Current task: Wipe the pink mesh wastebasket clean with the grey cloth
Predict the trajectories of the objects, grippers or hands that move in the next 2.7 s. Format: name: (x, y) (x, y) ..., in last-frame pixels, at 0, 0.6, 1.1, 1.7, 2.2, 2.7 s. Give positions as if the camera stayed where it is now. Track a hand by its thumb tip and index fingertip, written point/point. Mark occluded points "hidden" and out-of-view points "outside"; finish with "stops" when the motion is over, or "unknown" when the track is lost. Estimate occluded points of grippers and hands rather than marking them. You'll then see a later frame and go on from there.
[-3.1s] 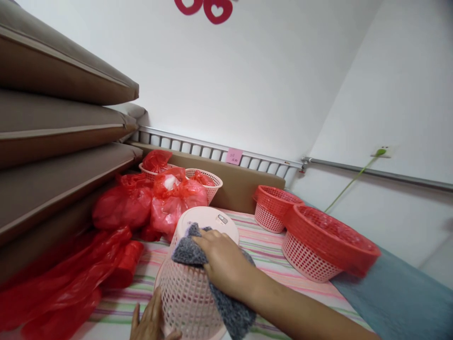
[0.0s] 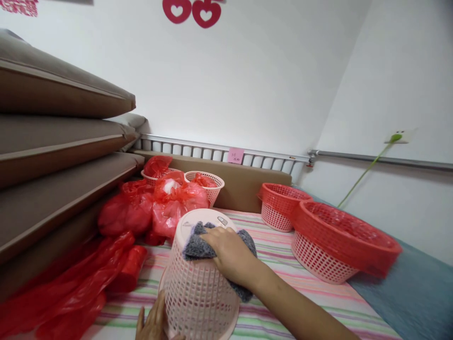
pink mesh wastebasket: (200, 279) (206, 280) (231, 260) (232, 272) (233, 265) hidden
grey cloth: (219, 253) (243, 263) (296, 280) (264, 271) (254, 276) (267, 266)
left hand: (177, 330)/(166, 296) (162, 295)/(165, 288) (199, 277)/(196, 269) (256, 314)/(244, 289) (249, 325)/(241, 291) unknown
right hand: (211, 252)/(197, 242) (252, 264)/(229, 241) (295, 255)/(291, 247) (265, 254)/(263, 242) (255, 274)/(246, 245) (271, 248)/(268, 241)

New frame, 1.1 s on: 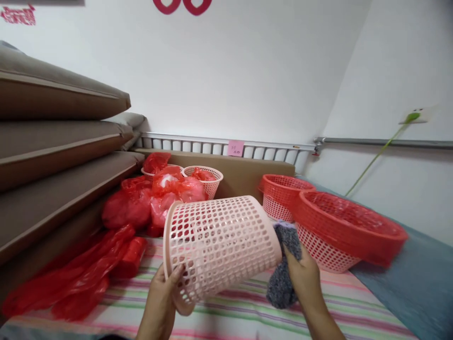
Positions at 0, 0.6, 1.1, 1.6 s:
pink mesh wastebasket: (219, 247) (221, 259) (225, 253) hidden
grey cloth: (285, 266) (256, 258) (242, 263) (261, 254)
left hand: (185, 262)/(185, 256) (239, 296)/(233, 274) (235, 306)/(231, 276) unknown
right hand: (285, 242)/(283, 236) (257, 242)/(256, 232) (244, 261)/(235, 234) (265, 238)/(263, 231)

